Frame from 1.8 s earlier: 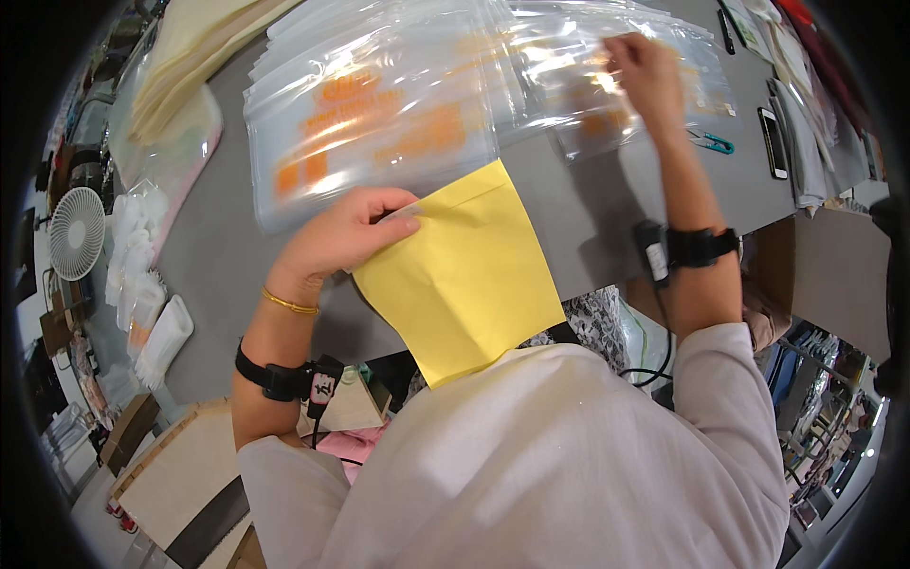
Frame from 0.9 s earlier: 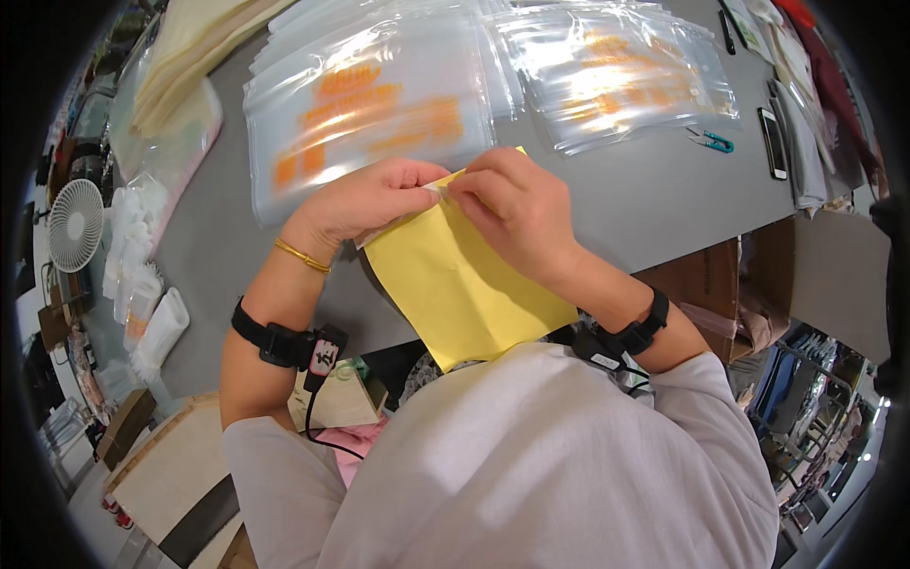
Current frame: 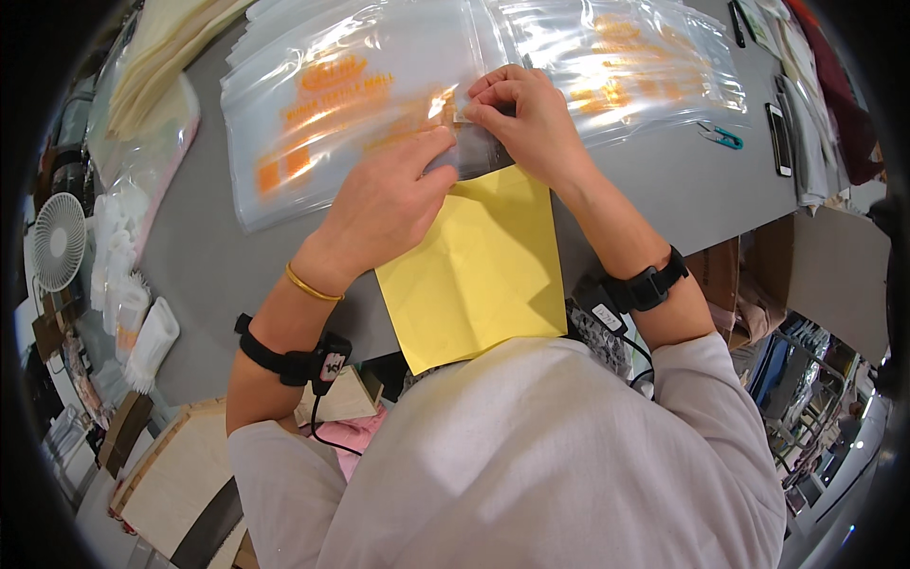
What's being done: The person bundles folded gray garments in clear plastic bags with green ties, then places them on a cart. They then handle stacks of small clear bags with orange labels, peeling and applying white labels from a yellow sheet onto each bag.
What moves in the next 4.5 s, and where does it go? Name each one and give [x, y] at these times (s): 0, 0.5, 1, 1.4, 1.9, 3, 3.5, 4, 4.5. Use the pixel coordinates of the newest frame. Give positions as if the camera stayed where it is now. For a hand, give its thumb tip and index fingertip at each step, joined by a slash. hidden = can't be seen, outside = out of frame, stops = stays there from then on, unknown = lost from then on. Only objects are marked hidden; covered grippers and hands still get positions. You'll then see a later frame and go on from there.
yellow label sheet: [473, 267] [473, 271] [470, 269] [468, 261] [464, 280] [474, 267] [475, 271] [457, 265] [493, 250]
clear bag with orange print: [351, 111] [351, 111] [359, 97] [617, 61] [634, 65] [634, 65] [634, 65] [634, 65] hidden
clear bag with orange print: hidden hidden hidden [355, 110] [355, 110] [355, 110] [355, 110] [385, 90] [620, 67]
small white label: hidden hidden hidden [433, 187] [448, 191] [468, 125] [471, 131] hidden hidden
small white label: hidden hidden hidden hidden hidden hidden hidden [422, 197] [461, 162]
left hand: [437, 186]/[443, 176] [447, 183]/[448, 174] [423, 201]/[424, 191] [421, 195]/[433, 193] [437, 199]/[451, 191] [440, 192]/[432, 184] [438, 193]/[433, 185] [417, 205]/[418, 209] [452, 167]/[460, 169]
right hand: [473, 111]/[478, 116] [476, 114]/[491, 104] [492, 61]/[507, 66] [663, 14]/[671, 9] [464, 196]/[475, 181] [482, 122]/[488, 124] [486, 118]/[507, 114] [549, 47]/[540, 46] [513, 157]/[505, 132]

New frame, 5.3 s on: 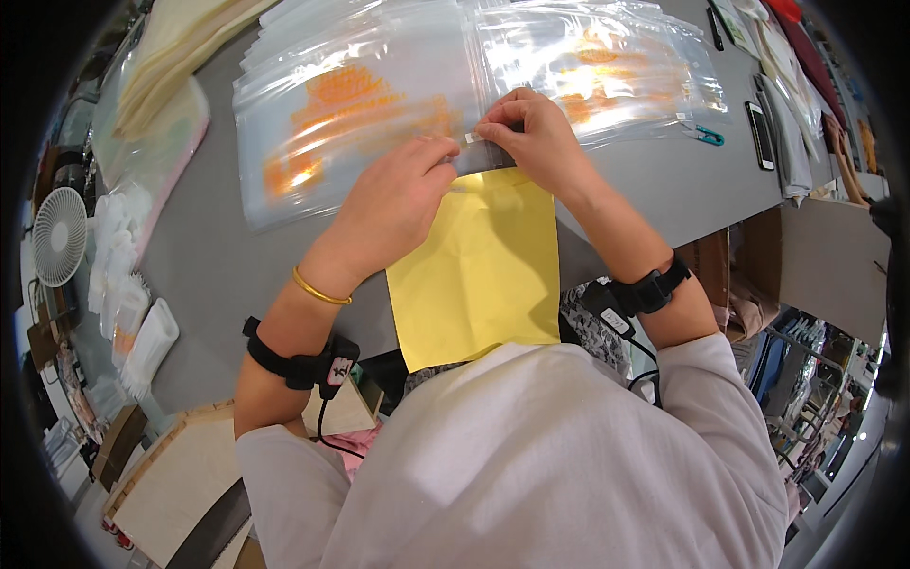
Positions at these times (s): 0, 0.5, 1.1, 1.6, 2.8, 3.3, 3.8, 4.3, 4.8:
yellow label sheet: [476, 267] [479, 265] [479, 260] [492, 257] [483, 262] stops
clear bag with orange print: [360, 114] [360, 114] [598, 72] [622, 74] stops
small white label: hidden hidden [445, 193] [469, 174] [469, 126] [457, 128] [462, 118] [459, 129] hidden
left hand: [444, 186]/[445, 177] [440, 189]/[448, 177] [430, 202]/[431, 203] [449, 174]/[462, 176] [433, 184]/[440, 174] [436, 187]/[447, 174] [435, 184]/[443, 171] [439, 183]/[451, 172] [449, 177]/[456, 164]
right hand: [482, 127]/[489, 134] [475, 143]/[492, 136] [572, 47]/[583, 43] [500, 176]/[512, 160] [477, 121]/[482, 126] [470, 121]/[478, 121] [472, 113]/[478, 118] [470, 126]/[480, 128] [476, 92]/[503, 89]

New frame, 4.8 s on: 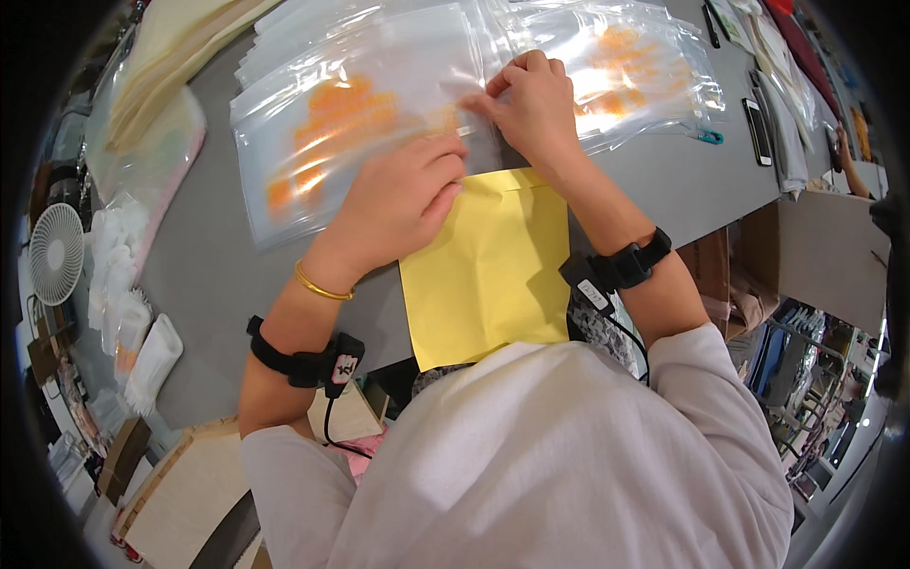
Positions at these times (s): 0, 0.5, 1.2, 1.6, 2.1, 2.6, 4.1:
yellow label sheet: [488, 266] [486, 254] [491, 268] [489, 270] [488, 270] [496, 269] [515, 265]
clear bag with orange print: [358, 117] [613, 74] [626, 87] [626, 87] [626, 87] [626, 87] hidden
small white label: hidden [428, 198] [442, 188] [440, 192] [460, 181] [457, 143] hidden
small white label: hidden hidden hidden hidden [441, 186] [459, 189] [479, 182]
left hand: [452, 185]/[458, 171] [431, 206]/[438, 204] [439, 208]/[464, 187] [437, 207]/[466, 189] [444, 206]/[460, 200] [443, 193]/[439, 183] [466, 183]/[483, 183]
right hand: [475, 96]/[502, 92] [647, 30]/[659, 27] [467, 191]/[471, 181] [459, 191]/[461, 183] [473, 178]/[471, 173] [469, 139]/[476, 142] [490, 186]/[508, 171]

